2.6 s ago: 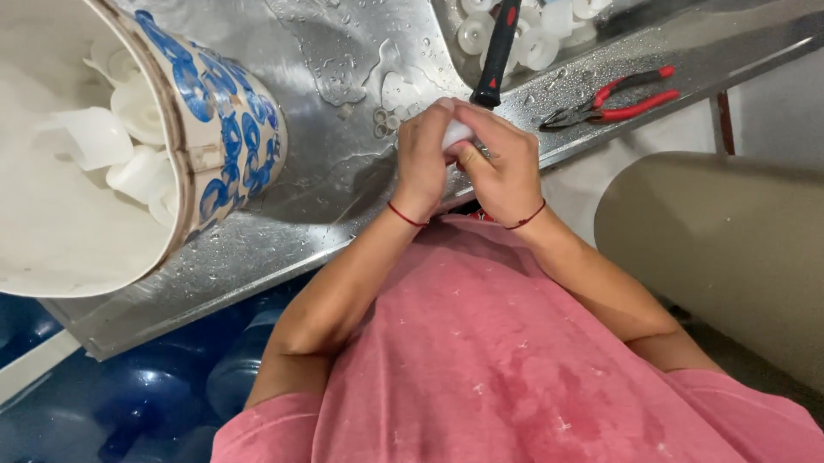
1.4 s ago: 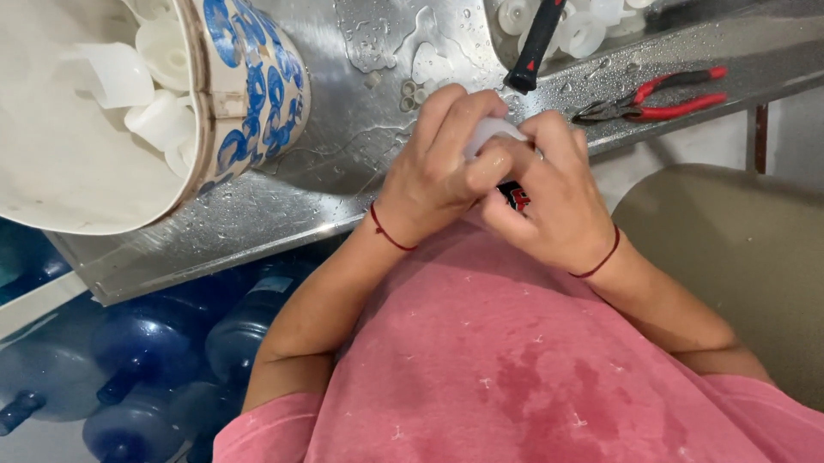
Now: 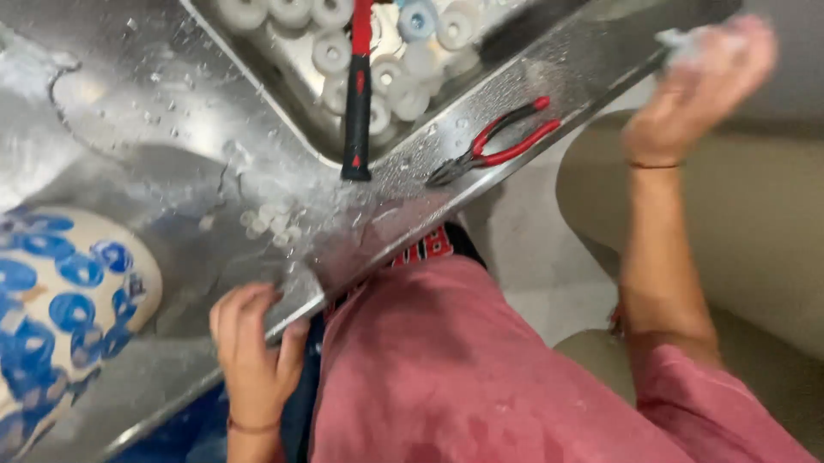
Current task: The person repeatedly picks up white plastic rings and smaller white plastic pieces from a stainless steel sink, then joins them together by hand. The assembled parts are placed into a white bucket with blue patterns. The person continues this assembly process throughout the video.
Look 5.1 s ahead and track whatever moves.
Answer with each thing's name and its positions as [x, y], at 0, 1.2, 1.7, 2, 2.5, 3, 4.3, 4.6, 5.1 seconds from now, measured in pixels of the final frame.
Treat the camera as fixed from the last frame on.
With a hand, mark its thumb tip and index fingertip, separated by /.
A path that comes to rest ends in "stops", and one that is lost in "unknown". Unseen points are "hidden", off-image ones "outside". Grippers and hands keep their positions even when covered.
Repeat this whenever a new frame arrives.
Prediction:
white plastic cap: [702, 51] [417, 237] outside outside stops
white plastic cap: [457, 26] [457, 26] [457, 26] [457, 26] [446, 10] [334, 201] [246, 288] [222, 293] outside
left hand: [294, 325]/[275, 297] [367, 294]/[335, 281] outside outside [460, 183]/[446, 165] [354, 206]/[312, 185] [235, 262]/[260, 276] [233, 282]/[241, 275] outside
right hand: [674, 54]/[676, 28] [443, 257]/[383, 246] [407, 249]/[382, 226] [476, 211]/[480, 231] [462, 26]/outside [336, 200]/[335, 185] [232, 308]/[204, 283] [228, 307]/[202, 275] [362, 234]/[352, 214]

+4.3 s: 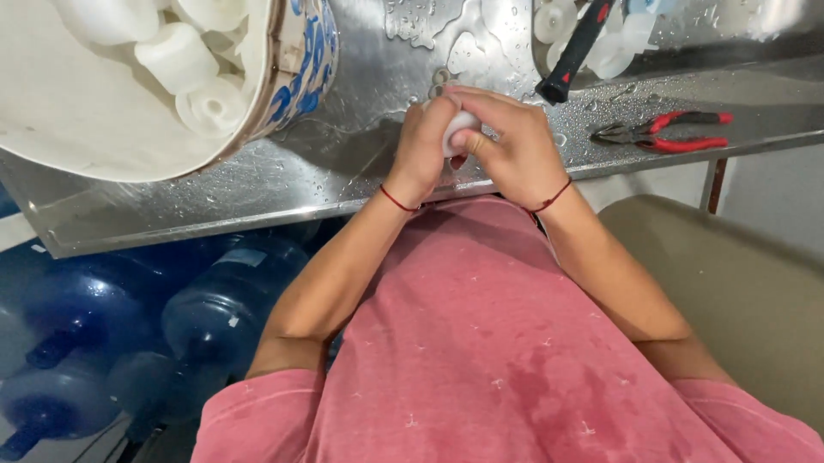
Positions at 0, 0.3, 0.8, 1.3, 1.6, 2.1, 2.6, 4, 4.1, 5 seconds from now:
white plastic cap: [460, 131] [442, 122] [396, 160] hidden hidden hidden hidden hidden hidden hidden
white plastic cap: [636, 34] [636, 34] [636, 34] [636, 34] [627, 33] [587, 92] [419, 183] [503, 120] [577, 130] hidden
left hand: [456, 105]/[462, 131] [456, 118]/[456, 118] [461, 168]/[340, 151] [362, 208]/[253, 216] [658, 130]/[642, 112] [620, 114]/[564, 59] [455, 176]/[388, 164] [537, 128]/[501, 104] [599, 146]/[566, 112] unknown
right hand: [450, 137]/[443, 101] [445, 135]/[445, 94] [550, 150]/[546, 130] [655, 90]/[647, 76] [618, 38]/[654, 55] [631, 87]/[608, 84] [421, 65]/[445, 57] [519, 137]/[517, 89] [544, 135]/[550, 89] [690, 33]/[696, 15]

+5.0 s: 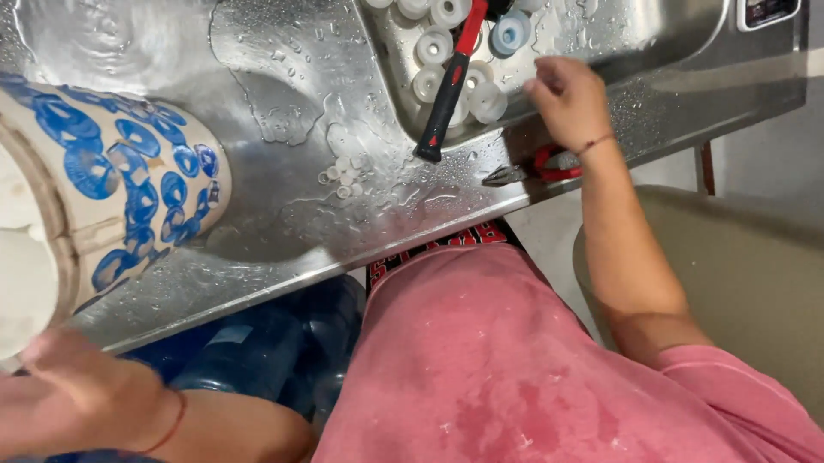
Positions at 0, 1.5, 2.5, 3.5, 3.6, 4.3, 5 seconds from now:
white plastic cap: hidden [274, 265] [333, 198] [262, 264] [162, 279] hidden hidden
right hand: [527, 82]/[533, 62] [298, 209]/[311, 193] [328, 219]/[336, 168] [404, 203]/[393, 180] [400, 202]/[391, 181] [515, 69]/[511, 51] [428, 100]/[415, 99]

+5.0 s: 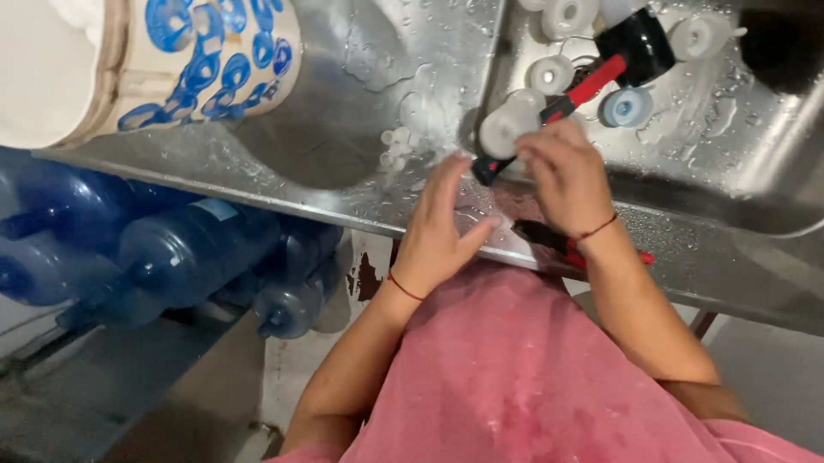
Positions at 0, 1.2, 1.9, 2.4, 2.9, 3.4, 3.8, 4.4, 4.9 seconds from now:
white plastic cap: [507, 131] [343, 186] [358, 222] [301, 264] hidden hidden hidden hidden hidden
white plastic cap: hidden hidden hidden hidden hidden hidden [449, 165] [308, 186] [352, 160]
left hand: [496, 218]/[470, 161] [353, 159]/[361, 183] [369, 254]/[321, 212] [327, 283]/[271, 256] outside [496, 275]/[491, 263] [456, 214]/[414, 156] [302, 171]/[308, 168] [355, 128]/[359, 138]
right hand: [524, 150]/[514, 142] [332, 197]/[378, 156] [392, 221]/[406, 177] [416, 248]/[424, 224] [494, 234]/[496, 215] [581, 55]/[583, 14] [477, 167]/[472, 162] [385, 134]/[380, 122] [345, 176]/[367, 143]

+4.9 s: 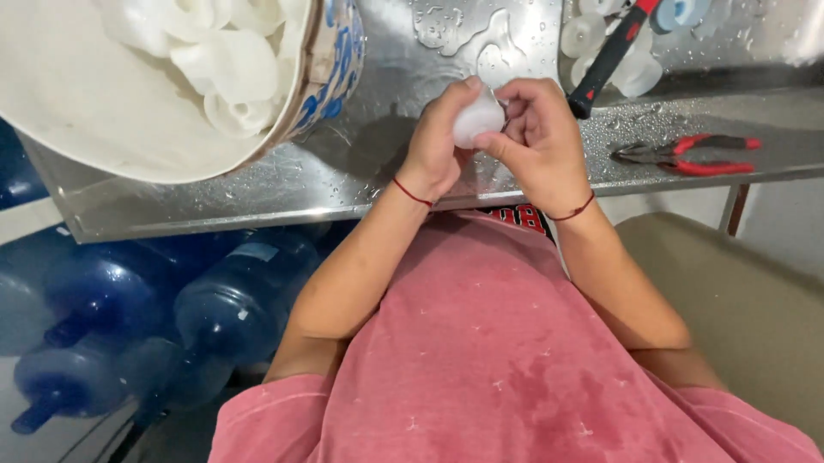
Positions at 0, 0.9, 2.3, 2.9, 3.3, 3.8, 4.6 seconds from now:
white plastic cap: [478, 121] [559, 138] hidden hidden hidden hidden hidden
white plastic cap: [637, 75] [637, 75] [637, 75] [650, 64] [518, 121] [414, 130] [470, 116]
left hand: [475, 84]/[474, 97] [582, 157]/[557, 134] [242, 252]/[126, 121] [669, 137]/[673, 111] [567, 123]/[505, 95] [397, 119]/[402, 118] [467, 85]/[466, 114]
right hand: [477, 139]/[499, 94] [598, 143]/[595, 124] [667, 138]/[645, 127] [675, 51]/[674, 55] [552, 57]/[550, 83] [483, 71]/[487, 74] [464, 135]/[484, 71]

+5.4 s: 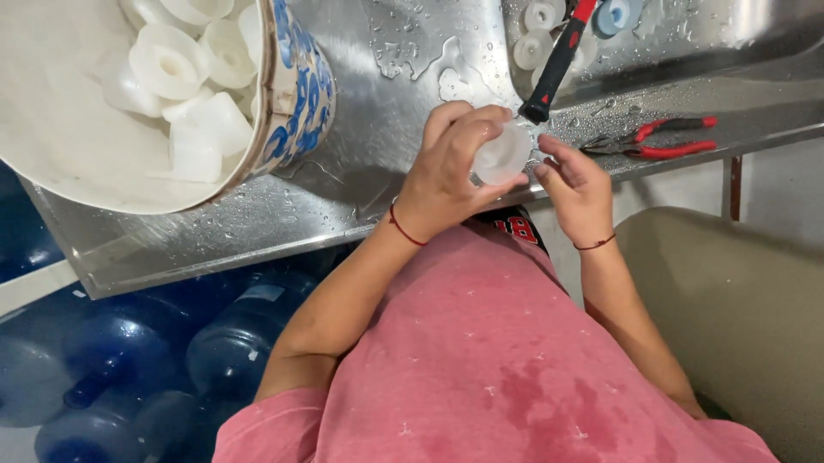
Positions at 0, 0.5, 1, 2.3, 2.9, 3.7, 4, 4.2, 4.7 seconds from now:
white plastic cap: [501, 152] [194, 179] hidden hidden hidden hidden hidden hidden hidden
white plastic cap: hidden hidden hidden [400, 176] [455, 118] [519, 128] [553, 128] [548, 139] [553, 157]
left hand: [528, 176]/[501, 125] [297, 177]/[137, 148] [248, 175]/[185, 117] [431, 174]/[382, 156] [438, 93]/[450, 99] [539, 129]/[520, 122] [565, 154]/[573, 88] [575, 169]/[559, 109] [565, 216]/[541, 108]
right hand: [538, 169]/[541, 144] [532, 159]/[527, 140] [577, 144]/[570, 133] [421, 128]/[431, 102] [465, 140]/[478, 131] [536, 138]/[537, 107] [572, 171]/[580, 147] [553, 177]/[554, 158] [592, 156]/[578, 109]

